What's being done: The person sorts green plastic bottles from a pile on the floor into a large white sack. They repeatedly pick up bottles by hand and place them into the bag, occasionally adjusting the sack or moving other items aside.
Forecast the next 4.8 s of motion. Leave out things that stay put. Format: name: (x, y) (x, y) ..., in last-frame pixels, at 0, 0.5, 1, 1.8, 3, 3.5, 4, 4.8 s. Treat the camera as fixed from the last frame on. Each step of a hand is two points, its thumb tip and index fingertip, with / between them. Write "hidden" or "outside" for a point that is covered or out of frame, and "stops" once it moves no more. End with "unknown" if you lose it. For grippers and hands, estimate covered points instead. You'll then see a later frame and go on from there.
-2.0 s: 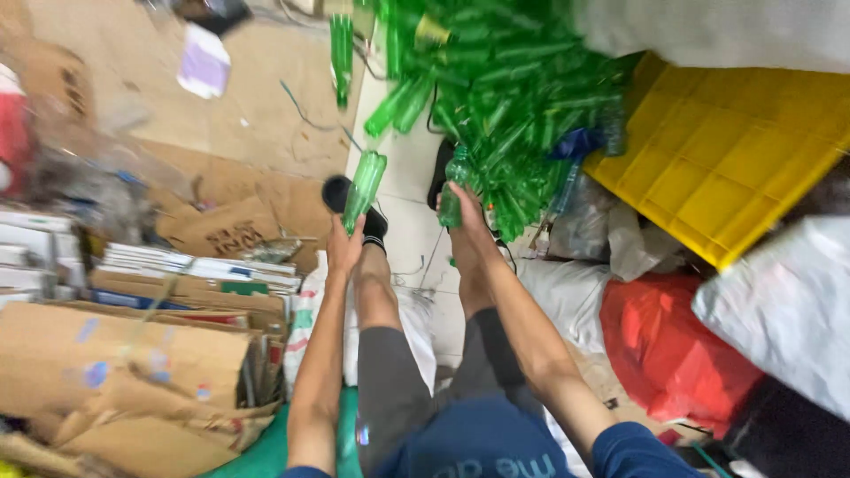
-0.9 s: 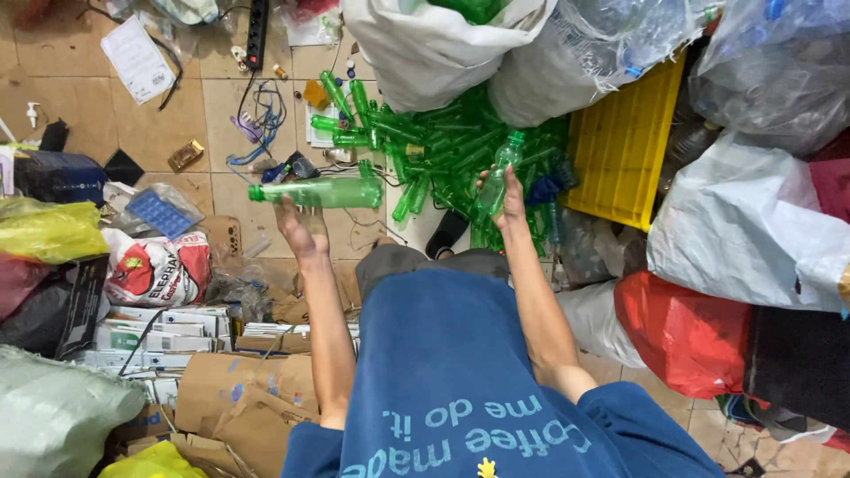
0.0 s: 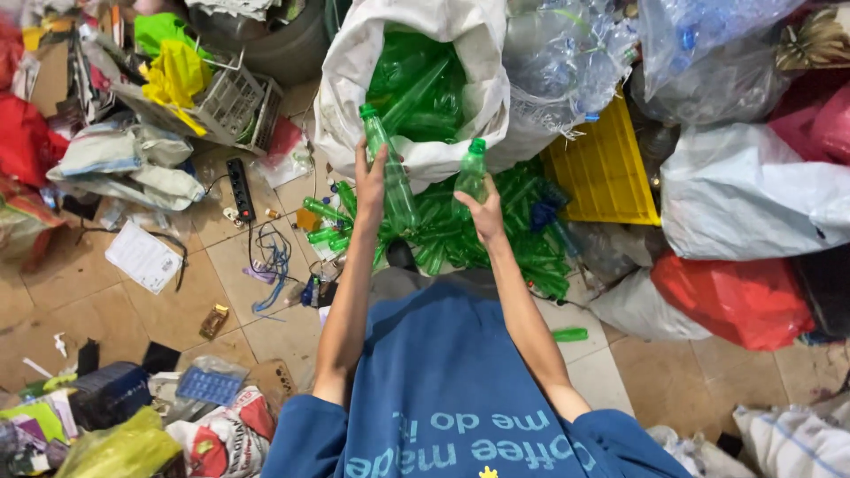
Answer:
green plastic bottle: (390, 170) (385, 163) (392, 170) (418, 144) hidden hidden hidden hidden
green plastic bottle: (469, 179) (438, 113) (433, 120) hidden hidden hidden hidden hidden
large white sack: (414, 82) (414, 82) (414, 82) (436, 87) (428, 129) stops
left hand: (386, 144)/(375, 130) (401, 149)/(387, 137) (404, 148)/(379, 136) (380, 131)/(376, 111) (423, 163)/(406, 130) (517, 220)/(542, 195) (605, 314)/(628, 304) (517, 287)/(505, 287)
right hand: (459, 188)/(469, 165) (433, 137)/(426, 110) (432, 148)/(427, 120) (429, 154)/(442, 137) (490, 185)/(501, 161) (554, 375)/(574, 376) (587, 387)/(601, 389) (549, 321)/(553, 332)

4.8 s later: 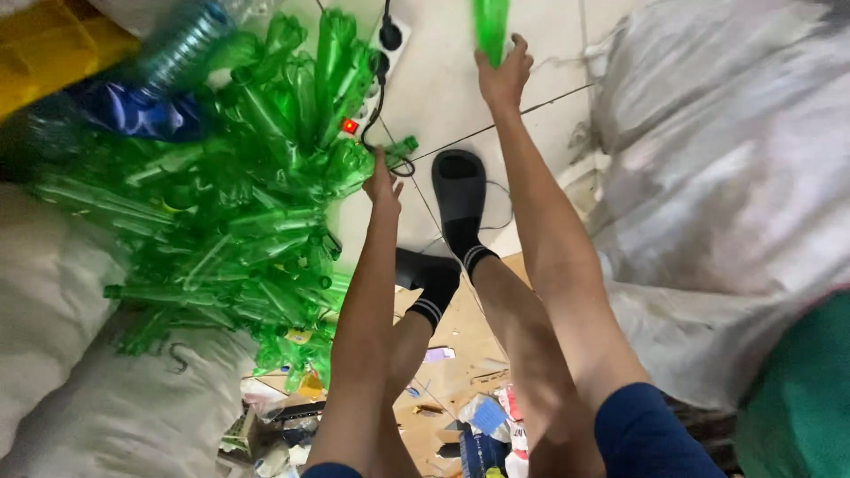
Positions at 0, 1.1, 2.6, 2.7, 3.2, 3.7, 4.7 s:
green plastic bottle: (490, 27) outside outside outside outside outside hidden
green plastic bottle: (376, 162) outside outside outside outside outside outside
left hand: (385, 150)/(389, 168) (378, 473)/(367, 414) outside outside outside outside outside
right hand: (480, 56)/(519, 36) outside outside outside outside outside outside

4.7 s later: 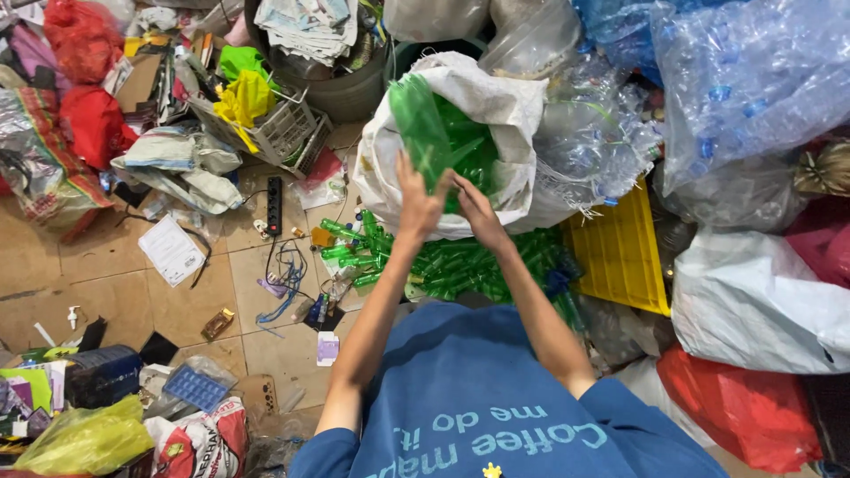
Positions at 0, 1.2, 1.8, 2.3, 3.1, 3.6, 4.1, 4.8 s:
green bottle with label remnant: hidden hidden hidden (341, 274) (341, 274) (341, 274) (364, 280) (361, 311)
green plastic bottle: hidden hidden hidden (326, 254) (326, 254) (326, 254) (350, 261) (383, 264)
left hand: (452, 174)/(430, 150) (403, 184)/(392, 135) (389, 265)/(359, 246) (357, 344)/(327, 334) (356, 342)/(330, 335) (378, 310)/(362, 308) (380, 278)/(372, 290) (379, 309)/(378, 312)
right hand: (456, 194)/(454, 172) (445, 139)/(434, 114) (469, 249)/(461, 231) (404, 304)/(391, 289) (410, 317)/(398, 295) (375, 274)/(363, 257) (368, 271)/(362, 245) (396, 285)/(404, 270)

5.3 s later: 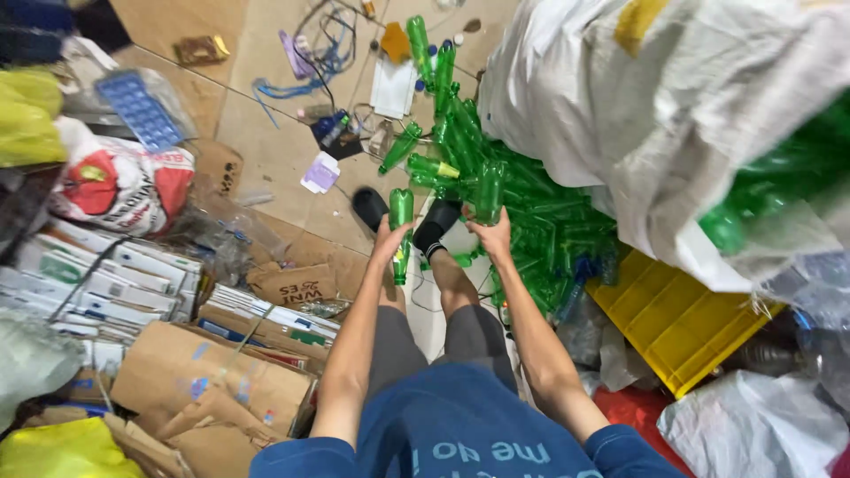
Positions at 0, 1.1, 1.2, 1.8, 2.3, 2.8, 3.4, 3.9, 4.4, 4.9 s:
green bottle with label remnant: (401, 231) (500, 272) (568, 290) (813, 350) outside (848, 258) (785, 226) outside outside outside
green plastic bottle: (489, 194) (659, 284) (681, 287) (840, 294) outside outside outside hidden hidden hidden
left hand: (412, 222)/(401, 215) (489, 255)/(471, 217) (541, 270)/(536, 230) (718, 317)/(740, 279) (807, 294)/(833, 250) (772, 248)/(772, 199) (732, 233)/(700, 178) (783, 238)/(757, 175) (783, 275)/(769, 199) (803, 223)/(781, 171)
right hand: (466, 222)/(480, 206) (597, 279)/(597, 266) (614, 284)/(611, 267) (766, 295)/(738, 273) outside outside outside (776, 290)/(834, 250) (795, 266)/(799, 261) outside

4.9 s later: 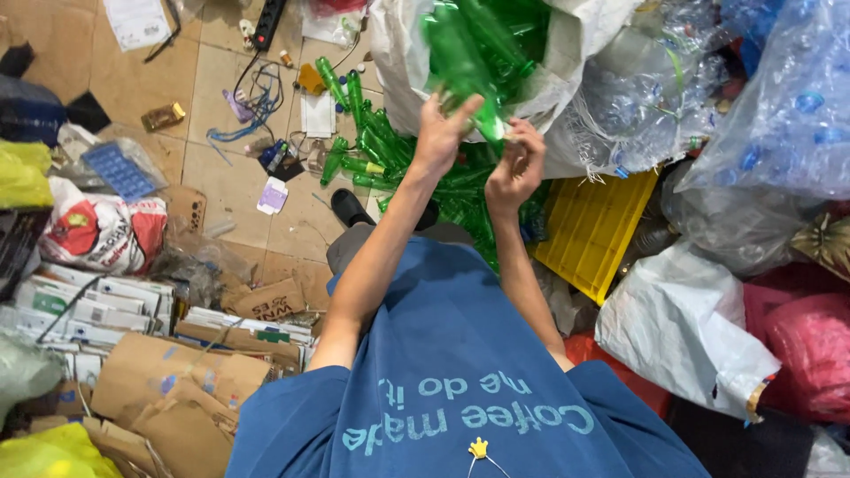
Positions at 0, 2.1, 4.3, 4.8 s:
clear bottle with white label: hidden (330, 112) (490, 236) (492, 232)
left hand: (476, 100)/(464, 74) (335, 133)/(331, 114) (482, 250)/(484, 218) (488, 254)/(483, 220)
right hand: (510, 138)/(514, 137) (345, 87)/(350, 78) unknown

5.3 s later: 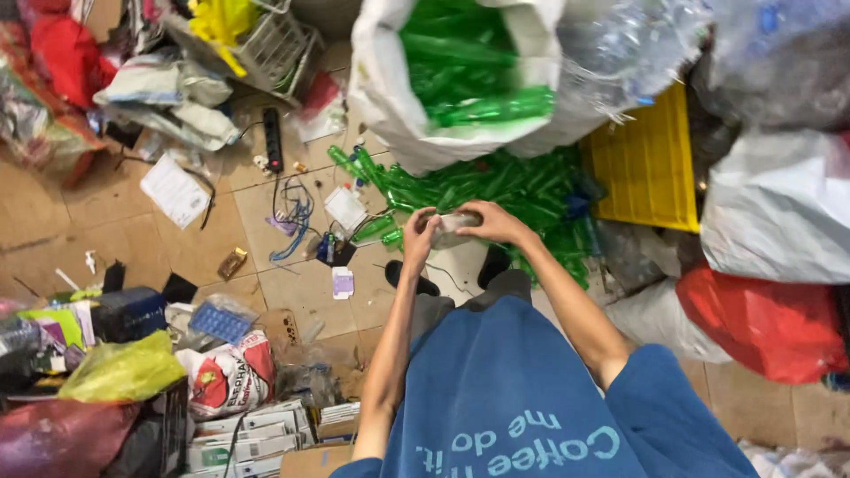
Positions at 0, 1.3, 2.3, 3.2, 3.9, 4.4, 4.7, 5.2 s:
green bottle with label remnant: (494, 109) (468, 142) hidden hidden (485, 107) stops
green plastic bottle: (373, 228) (373, 228) (373, 228) (398, 225) (360, 275) (315, 251) (313, 208) (366, 143)
green plastic bottle: hidden hidden (336, 162) hidden (380, 216) (372, 218) (372, 214) (458, 133)
clear bottle with white label: (452, 227) (434, 90) stops
left hand: (440, 217)/(438, 208) (411, 225)/(400, 205) (363, 251)/(353, 245) (395, 222)/(385, 207) (359, 270)/(340, 266) (314, 252)/(290, 246) (324, 218)/(306, 203) (397, 156)/(368, 141)
right hand: (460, 230)/(456, 210) (477, 148)/(466, 121) (392, 213)/(382, 202) unknown

